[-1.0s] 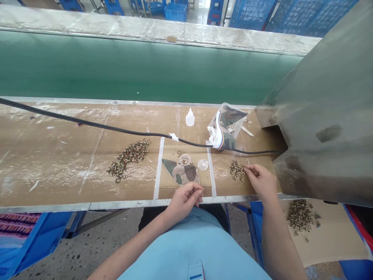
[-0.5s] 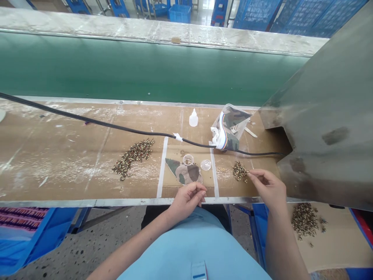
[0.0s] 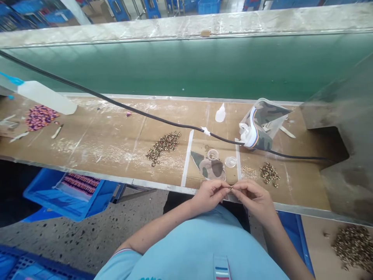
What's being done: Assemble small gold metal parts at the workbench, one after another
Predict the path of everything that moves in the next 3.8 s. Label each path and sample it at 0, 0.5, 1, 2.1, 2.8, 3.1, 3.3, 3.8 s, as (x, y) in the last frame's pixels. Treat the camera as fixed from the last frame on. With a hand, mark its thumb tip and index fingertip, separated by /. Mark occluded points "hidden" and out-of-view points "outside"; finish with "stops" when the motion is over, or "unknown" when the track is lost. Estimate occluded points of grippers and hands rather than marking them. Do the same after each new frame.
small gold metal part: (231, 187) (230, 187) (229, 186) (229, 185) (233, 185) (279, 176) (277, 169) hidden
right hand: (233, 189)/(232, 192) (234, 188)/(232, 190) (233, 187)/(231, 190) (234, 187)/(232, 189) (241, 185)/(238, 187) (281, 176)/(279, 178) (279, 171)/(278, 169) (276, 168)/(275, 170)

